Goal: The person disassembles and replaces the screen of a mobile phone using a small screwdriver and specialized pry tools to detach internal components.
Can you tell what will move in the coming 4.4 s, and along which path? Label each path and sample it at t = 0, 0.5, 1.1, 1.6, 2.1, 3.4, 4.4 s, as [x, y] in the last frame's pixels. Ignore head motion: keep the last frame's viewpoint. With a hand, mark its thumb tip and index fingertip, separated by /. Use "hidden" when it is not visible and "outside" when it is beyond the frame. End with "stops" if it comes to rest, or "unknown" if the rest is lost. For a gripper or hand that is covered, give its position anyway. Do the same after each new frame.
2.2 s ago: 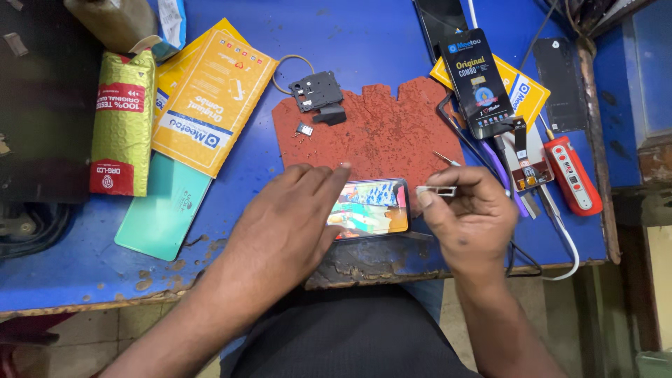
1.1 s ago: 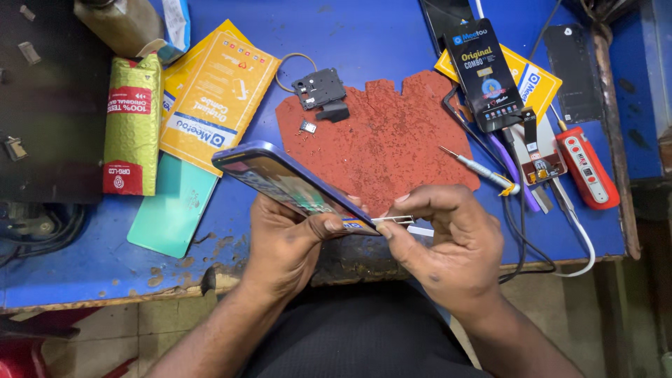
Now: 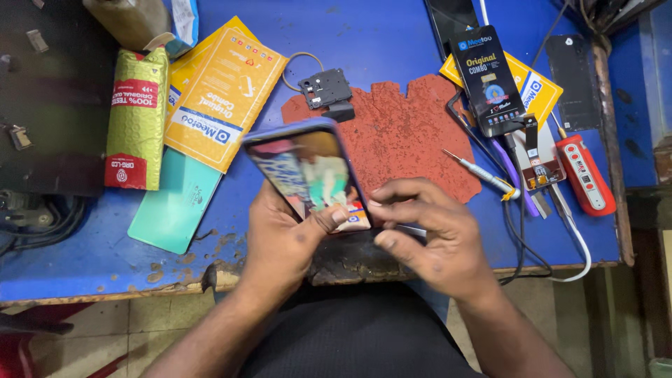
blue smartphone body: [309, 176] [386, 202] [365, 211] [346, 191] [333, 218] [400, 196] [349, 192]
Meetoo replacement screen with yellow back: [310, 181] [386, 209] [363, 199] [346, 191] [338, 220] [422, 195] [490, 202]
left hand: [346, 206]/[322, 170] [338, 221]/[336, 202] [308, 205]/[318, 191] [312, 184]/[307, 142] [338, 273]/[316, 148] [407, 267]/[402, 140] [356, 237]/[312, 136]
right hand: [381, 235]/[379, 205] [441, 210]/[447, 187] [405, 219]/[407, 200] [384, 224]/[383, 193] [382, 244]/[372, 200] [383, 259]/[418, 166] [443, 239]/[483, 164]

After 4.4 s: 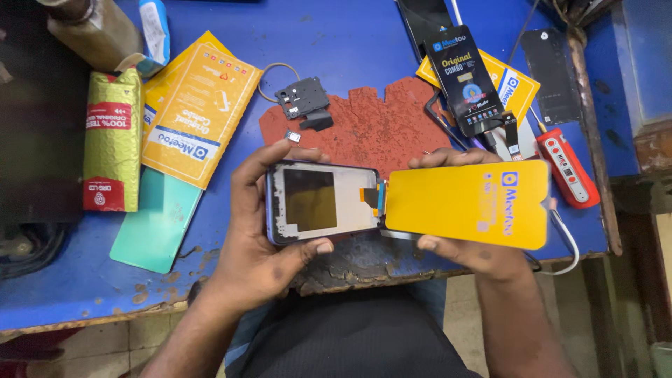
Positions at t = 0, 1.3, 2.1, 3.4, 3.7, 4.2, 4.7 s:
blue smartphone body: [324, 202] [337, 210] [316, 217] [305, 216] [305, 219] [307, 220] [310, 223]
Meetoo replacement screen with yellow back: [467, 204] [337, 210] [316, 217] [305, 216] [305, 219] [307, 220] [310, 223]
left hand: [336, 246]/[283, 148] [332, 258]/[292, 160] [254, 188]/[338, 182] [239, 186]/[324, 179] [241, 191]/[323, 184] [243, 192]/[327, 189] [246, 194]/[330, 187]
right hand: [423, 243]/[459, 166] [359, 253]/[351, 203] [342, 239]/[356, 173] [357, 254]/[356, 227] stops

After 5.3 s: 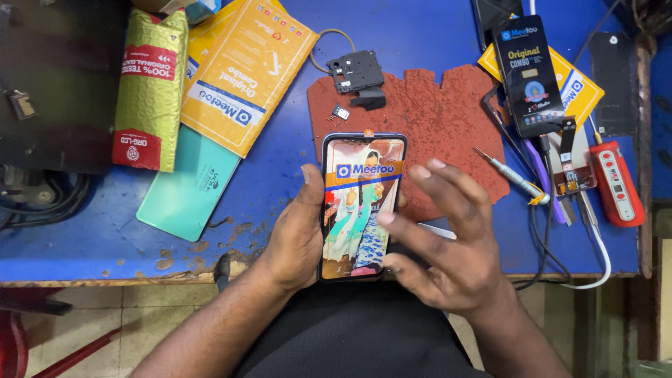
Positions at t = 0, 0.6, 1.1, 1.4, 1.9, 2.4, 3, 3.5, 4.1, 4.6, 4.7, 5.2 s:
blue smartphone body: [361, 207] [362, 208] [356, 202] [362, 211] [363, 210] [363, 215] [367, 217] [368, 221] [371, 224] [373, 225] [372, 225] [366, 217]
Meetoo replacement screen with yellow back: [361, 207] [362, 208] [356, 202] [362, 211] [363, 210] [363, 215] [367, 217] [368, 221] [371, 224] [373, 225] [372, 225] [366, 217]
left hand: [302, 168]/[380, 178] [305, 168]/[381, 177] [294, 167]/[380, 171] [306, 171]/[380, 174] [311, 168]/[387, 182] [316, 166]/[392, 187] [314, 165]/[391, 188] [322, 170]/[396, 193] [327, 176]/[402, 202] [330, 175]/[401, 199] [328, 177]/[402, 203] [315, 169]/[394, 189]
right hand: [381, 261]/[386, 219] [364, 259]/[368, 206] [378, 274]/[386, 228] [372, 258]/[378, 202] [363, 284]/[356, 247] [354, 285]/[340, 248] [343, 301]/[326, 270] [357, 267]/[344, 232] [380, 237]/[369, 185] [372, 249]/[359, 205] [381, 224]/[375, 174] [399, 252]/[400, 206]

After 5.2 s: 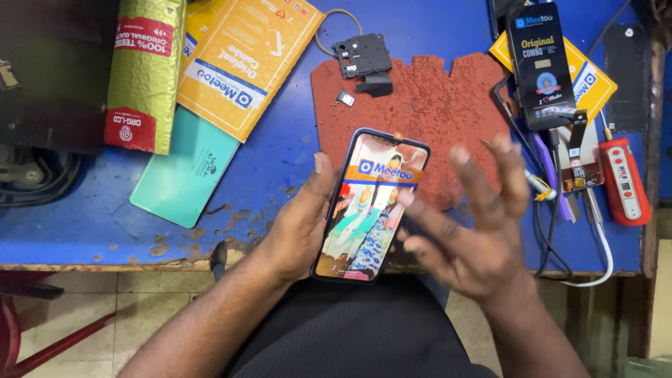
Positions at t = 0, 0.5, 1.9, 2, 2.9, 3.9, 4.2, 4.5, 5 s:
blue smartphone body: [370, 206] [366, 200] [364, 198] [364, 198] [363, 199] [346, 188] stops
Meetoo replacement screen with yellow back: [370, 206] [366, 200] [364, 198] [363, 198] [363, 199] [341, 186] stops
left hand: [318, 155]/[399, 178] [304, 152]/[392, 167] [302, 152]/[388, 172] [301, 152]/[386, 168] [303, 153]/[387, 171] [284, 145]/[377, 159] [285, 147]/[373, 158] stops
right hand: [403, 243]/[405, 196] [366, 312]/[361, 278] [374, 273]/[375, 224] [367, 295]/[364, 251] [380, 208]/[382, 133] [387, 278]/[375, 263] [386, 251]/[384, 214] [392, 254]/[392, 224] [398, 247]/[401, 223]

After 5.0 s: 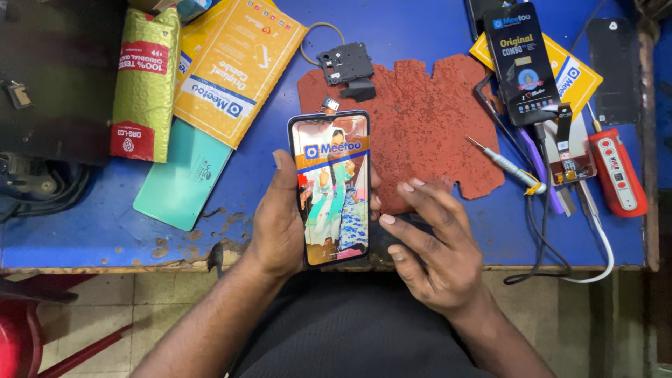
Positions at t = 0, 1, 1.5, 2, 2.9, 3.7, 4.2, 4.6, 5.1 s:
blue smartphone body: [333, 189] [389, 177] [361, 183] [359, 186] [364, 183] stops
Meetoo replacement screen with yellow back: [333, 189] [528, 190] [507, 181] [492, 179] stops
old cracked phone screen: [567, 150] [567, 150] [567, 150] [567, 150] [567, 150] [643, 145] [466, 217] [344, 262] [355, 289]
left hand: [271, 153]/[358, 160] [428, 245]/[380, 111] [340, 225]/[310, 125] [328, 223]/[317, 125] [325, 204]/[315, 129] [323, 201]/[318, 140] [362, 238]/[357, 173] [348, 227]/[381, 197] [367, 255]/[388, 239]
right hand: [388, 242]/[388, 218] [461, 224]/[521, 142] [516, 208]/[549, 157] [556, 217]/[581, 189] [619, 124]/[620, 112] [648, 157]/[669, 132] [485, 249]/[501, 211] [384, 273]/[392, 250] [383, 241]/[403, 203]

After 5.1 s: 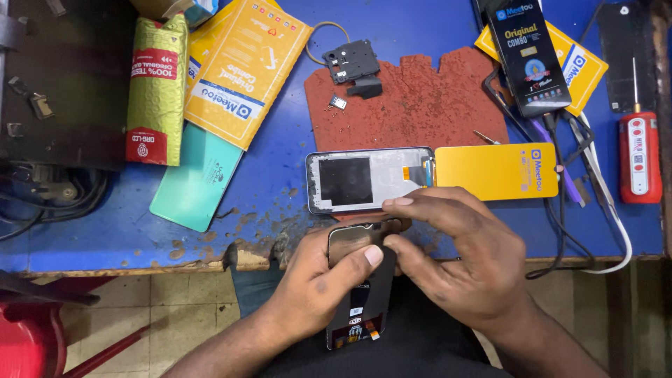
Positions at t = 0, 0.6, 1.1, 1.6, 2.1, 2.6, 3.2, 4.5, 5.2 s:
old cracked phone screen: [360, 286] [368, 273] [377, 303] [371, 300] stops
left hand: [372, 253]/[393, 237] [384, 265]/[398, 247] [352, 300]/[370, 224] [352, 298]/[372, 225] [351, 323]/[378, 232] [352, 319]/[378, 235] [348, 327]/[379, 236] [353, 322]/[381, 237] [353, 321]/[382, 236]
right hand: [387, 238]/[405, 200] [391, 250]/[405, 224] [382, 274]/[402, 266] [382, 279]/[396, 271] [375, 277]/[397, 273] [379, 286]/[395, 274] [378, 286]/[398, 276] [378, 292]/[398, 283] [374, 293]/[395, 283]

